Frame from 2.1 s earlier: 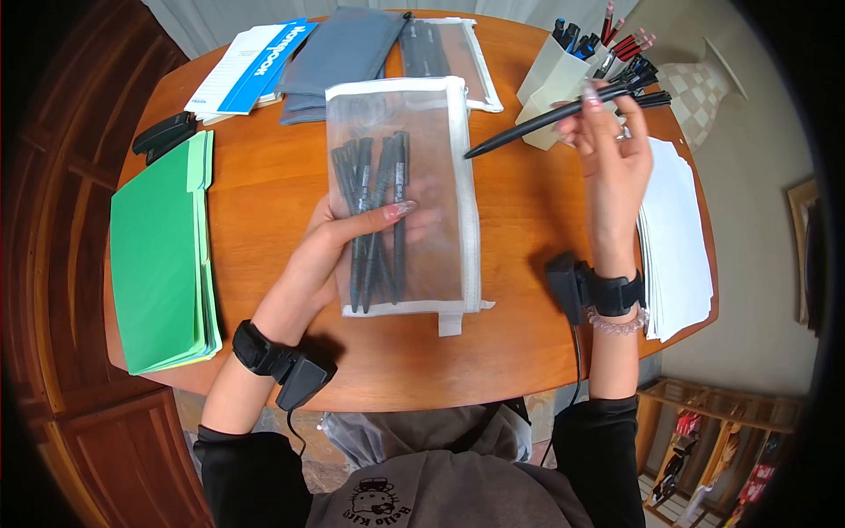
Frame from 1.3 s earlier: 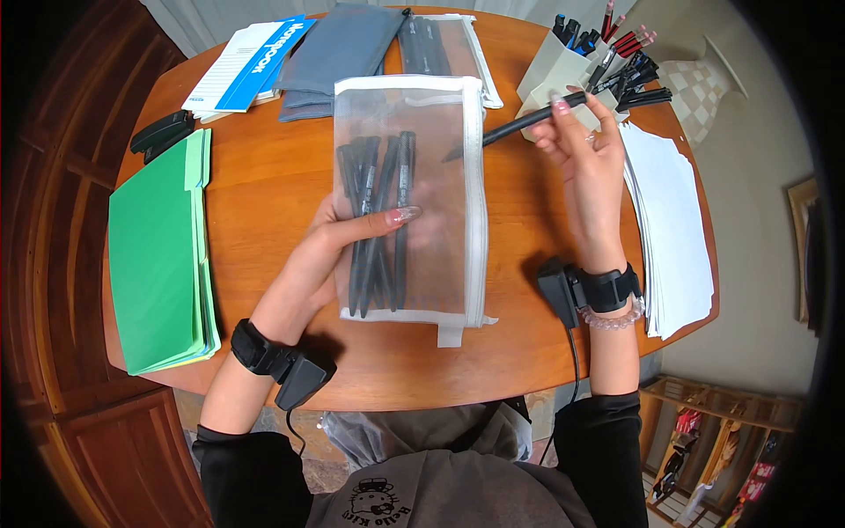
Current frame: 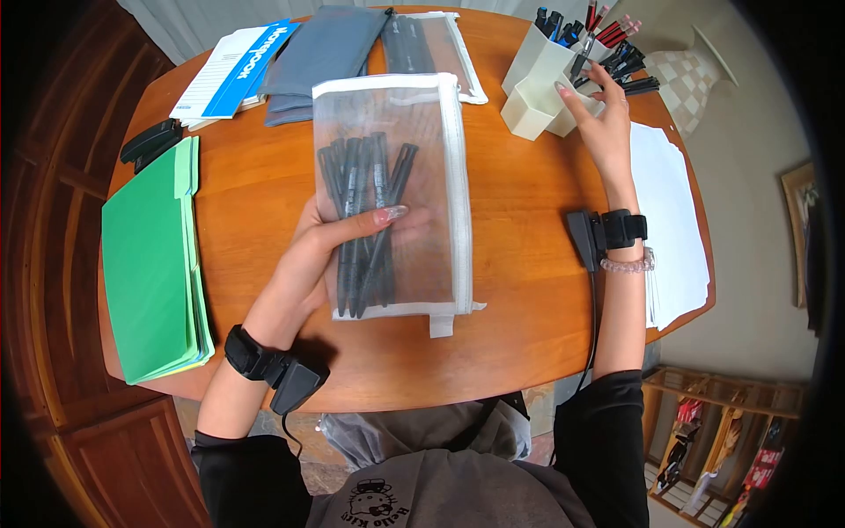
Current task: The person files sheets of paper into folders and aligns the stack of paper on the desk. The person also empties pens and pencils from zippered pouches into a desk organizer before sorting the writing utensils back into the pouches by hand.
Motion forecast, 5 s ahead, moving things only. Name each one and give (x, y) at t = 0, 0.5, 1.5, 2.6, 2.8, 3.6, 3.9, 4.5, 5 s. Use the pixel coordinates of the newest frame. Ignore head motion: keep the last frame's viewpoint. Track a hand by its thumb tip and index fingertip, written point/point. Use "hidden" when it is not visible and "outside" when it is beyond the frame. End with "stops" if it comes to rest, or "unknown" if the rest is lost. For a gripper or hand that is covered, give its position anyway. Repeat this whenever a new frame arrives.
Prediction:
white mesh zipper pouch: (393, 197) (395, 199) (395, 198) (397, 200) (396, 200) (406, 201) (396, 198) (413, 307) (384, 267)
black pen: (389, 210) (392, 213) (394, 198) (394, 191) (393, 189) hidden hidden hidden hidden
clear pen with black grip: (582, 61) (608, 72) (408, 225) (399, 230) (396, 229) (392, 227) hidden hidden hidden
black pen: hidden hidden hidden (640, 93) (540, 104) (430, 240) (424, 234) hidden hidden
left hand: (387, 213)/(393, 173) (390, 216)/(396, 175) (386, 212)/(391, 175) (385, 216)/(384, 163) (386, 214)/(387, 161) (388, 249)/(399, 193) (392, 246)/(398, 185) (386, 217)/(387, 202) (290, 146)/(299, 164)
right hand: (562, 88)/(593, 64) (589, 72)/(603, 73) (506, 111)/(469, 112) (664, 92)/(703, 82) (565, 93)/(609, 62) (466, 147)/(451, 119) (450, 157)/(428, 186) (404, 280)/(404, 272) (403, 237)/(424, 225)

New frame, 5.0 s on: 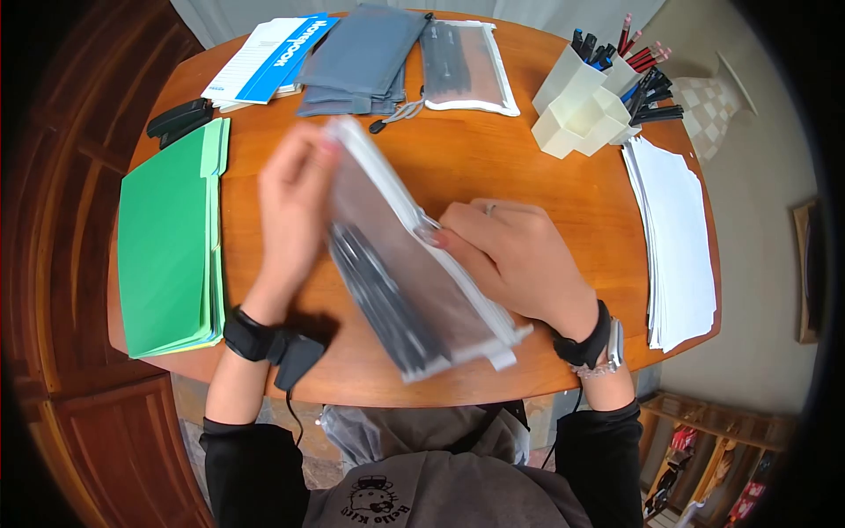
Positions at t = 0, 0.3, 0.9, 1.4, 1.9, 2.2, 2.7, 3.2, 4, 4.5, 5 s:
white mesh zipper pouch: (412, 264) (351, 156) (466, 79) (483, 56) (474, 62) (485, 60) stops
gray mesh zipper pouch: (363, 50) (363, 50) (363, 50) (363, 50) (363, 50) (356, 47) (344, 65) (340, 194) (401, 230) (385, 223) (374, 220)
gray mesh zipper pouch: (339, 96) (339, 96) (339, 96) (339, 96) (339, 96) (339, 96) (342, 130) (347, 177) (399, 219) (392, 223) (413, 139)
left hand: (334, 136)/(340, 154) (205, 127)/(226, 130) (268, 108)/(277, 95) (287, 116)/(307, 105) (288, 115)/(312, 109) (293, 118)/(316, 116) (269, 133)/(283, 128) (293, 130)/(279, 129) (352, 149)/(383, 139) (318, 127)/(363, 127) (290, 123)/(343, 119)
right hand: (438, 236)/(458, 227) (513, 183)/(518, 209) (538, 103)/(511, 88) (512, 59)/(503, 59) (424, 72)/(452, 7) (379, 104)/(366, 76) (384, 149)/(394, 130) (421, 288)/(444, 269) (501, 171)/(507, 93) (497, 185)/(491, 137) (483, 199)/(486, 140)

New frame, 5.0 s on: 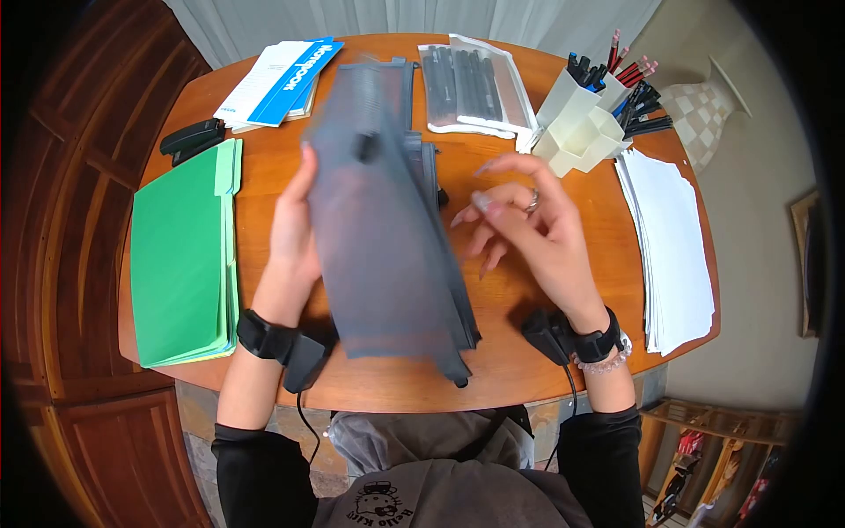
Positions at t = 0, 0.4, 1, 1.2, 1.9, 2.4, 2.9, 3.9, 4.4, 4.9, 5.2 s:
gray mesh zipper pouch: (383, 238) (338, 225) (402, 224) (406, 231) (408, 234) (422, 243) (442, 200) (411, 188) (404, 183) (418, 186) (421, 188)
gray mesh zipper pouch: (420, 165) (394, 240) (310, 156) stops
blue pen with black grip: hidden hidden hidden (597, 84) (570, 142) (478, 228) (424, 234) (386, 227) (388, 225) (396, 227) (396, 229)
black pen: hidden hidden hidden hidden hidden hidden hidden (592, 55) (441, 148) (383, 221) (383, 223)
left hand: (307, 148)/(355, 145) (277, 146)/(325, 139) (318, 149)/(365, 137) (332, 155)/(382, 143) (341, 156)/(386, 156) (364, 166)/(409, 163) (407, 194)/(412, 164) (365, 172)/(380, 149) (370, 174)/(384, 146) (394, 196)/(399, 158) (403, 200)/(400, 158)
right hand: (481, 217)/(483, 164) (416, 301)/(417, 214) (543, 81)/(572, 43) (576, 94)/(596, 79) (629, 132)/(614, 124) (505, 180)/(496, 173) (482, 193)/(456, 179) (666, 50)/(659, 48) (496, 82)/(489, 89) (479, 85)/(463, 127) (573, 78)/(585, 62)

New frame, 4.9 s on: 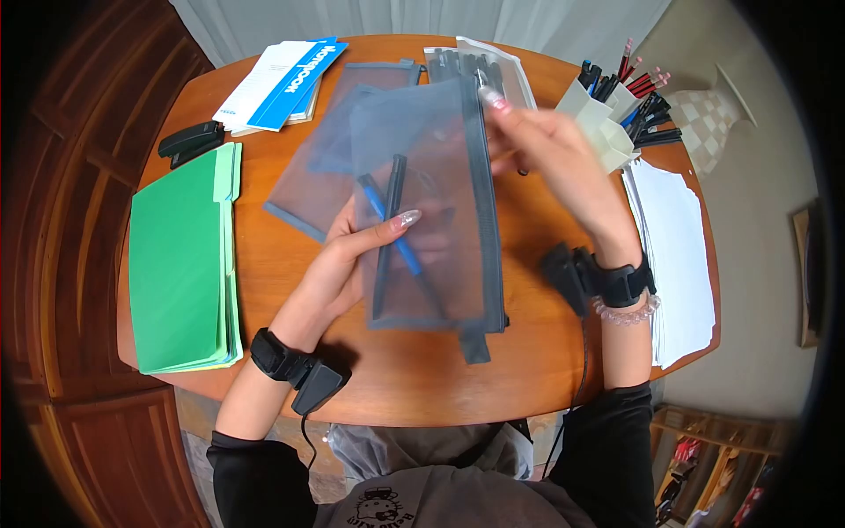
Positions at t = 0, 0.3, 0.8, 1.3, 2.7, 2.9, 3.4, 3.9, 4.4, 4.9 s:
blue pen with black grip: (401, 244) (402, 246) (398, 251) (401, 255) (403, 261) (400, 257) (397, 251) (396, 249) stops
black pen: (388, 238) (388, 240) (369, 238) stops
black pen: hidden (600, 84) (630, 80) (426, 191) (405, 217) (398, 213) (378, 215) stops
blue pen with black grip: hidden hidden hidden hidden (537, 101) (471, 151) (441, 224) stops
blue pen with black grip: hidden hidden hidden hidden hidden hidden hidden hidden (610, 76) (500, 233)
black pen: hidden hidden hidden hidden hidden hidden hidden hidden (628, 76) (519, 200)
left hand: (401, 214)/(405, 170) (410, 218)/(406, 171) (395, 203)/(408, 175) (386, 196)/(410, 167) (392, 213)/(395, 173) (389, 207)/(398, 166) (383, 196)/(393, 170) (379, 198)/(385, 172) (386, 197)/(395, 167) (378, 196)/(386, 168)
right hand: (495, 100)/(474, 142) (586, 89)/(599, 72) (673, 73)/(669, 62) (488, 103)/(482, 111) (586, 68)/(586, 39) (512, 92)/(492, 82) (572, 83)/(583, 62) (584, 86)/(594, 74) (644, 70)/(666, 41) (504, 151)/(501, 128)

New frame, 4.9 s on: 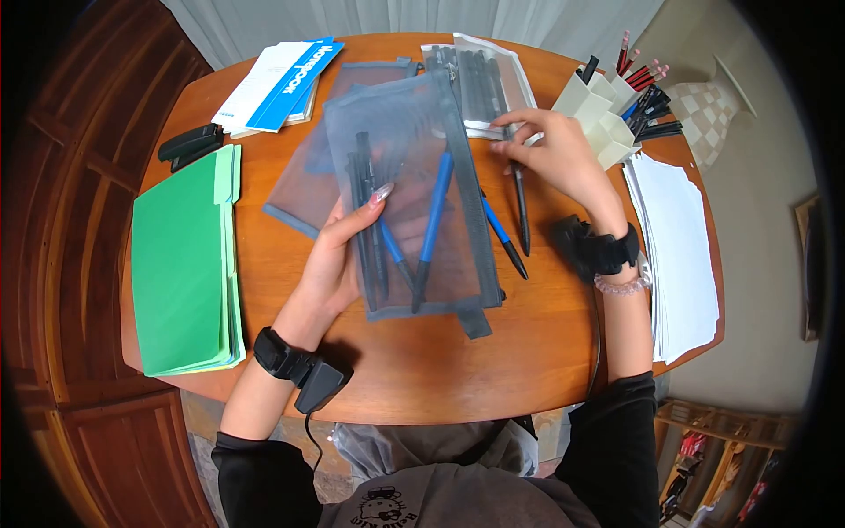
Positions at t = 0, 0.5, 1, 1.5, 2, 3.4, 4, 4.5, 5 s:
gray mesh zipper pouch: (412, 198) (414, 199) (412, 206) (390, 192) (405, 203) stops
blue pen with black grip: (434, 219) (439, 222) (401, 213) (357, 211) (375, 216) hidden hidden hidden hidden
blue pen with black grip: (499, 230) (499, 230) (499, 230) (499, 198) (503, 95) (384, 214) (389, 216) hidden hidden
black pen: (519, 195) (518, 110) hidden hidden hidden hidden hidden hidden hidden
black pen: hidden hidden hidden hidden hidden (646, 59) (518, 97) (386, 200) (385, 197)
black pen: hidden hidden hidden hidden hidden (589, 68) hidden hidden (608, 69)
left hand: (376, 194)/(384, 166) (379, 195)/(389, 171) (383, 201)/(390, 178) (358, 182)/(377, 175) (367, 197)/(387, 183) (355, 184)/(388, 177) stops
right hand: (502, 147)/(499, 124) (554, 68)/(554, 59) (460, 127)/(448, 161) (492, 181)/(500, 155) (523, 83)/(541, 53) (649, 69)/(666, 46) (546, 76)/(561, 41) (547, 94)/(562, 55) (593, 73)/(609, 51)

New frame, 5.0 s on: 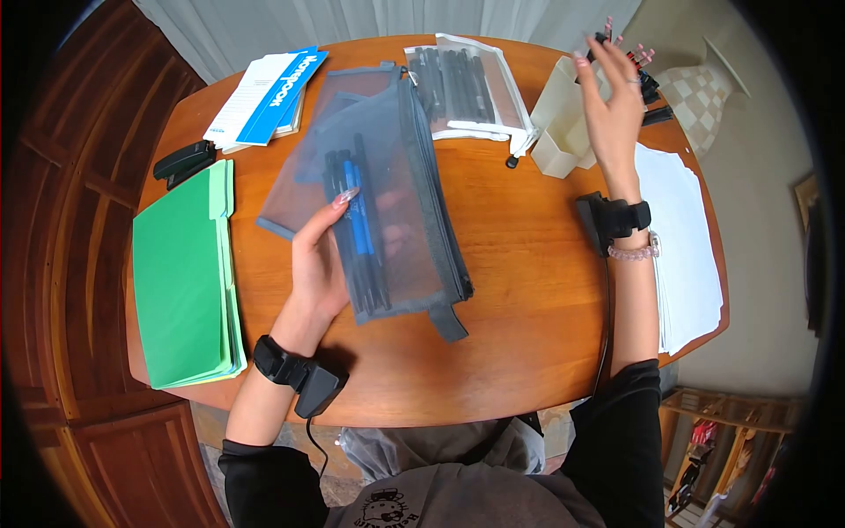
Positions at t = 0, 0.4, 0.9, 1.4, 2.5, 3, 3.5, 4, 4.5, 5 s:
gray mesh zipper pouch: (391, 205) (394, 208) (398, 216) (399, 246) (410, 353) (355, 265) (449, 80) (465, 87) (466, 93) (466, 93)
gray mesh zipper pouch: (291, 185) (291, 185) (291, 185) (291, 185) (291, 185) (291, 185) (291, 185) (318, 170) (365, 257) (365, 233)
black pen: (590, 58) (610, 56) (401, 217) hidden hidden hidden hidden hidden hidden hidden
left hand: (337, 196)/(370, 182) (340, 196)/(374, 186) (345, 206)/(380, 190) (370, 198)/(315, 155) (361, 220)/(369, 222) (236, 171)/(257, 172) (318, 181)/(289, 147) (312, 226)/(302, 198) (329, 209)/(282, 162) (290, 167)/(316, 167)
right hand: (574, 63)/(589, 39) (648, 44)/(669, 30) (441, 137)/(433, 106) (433, 147)/(432, 148) (401, 281)/(387, 247) (412, 339)/(407, 279) (510, 98)/(500, 88) (454, 144)/(467, 131) (405, 231)/(429, 218) (567, 64)/(576, 58)

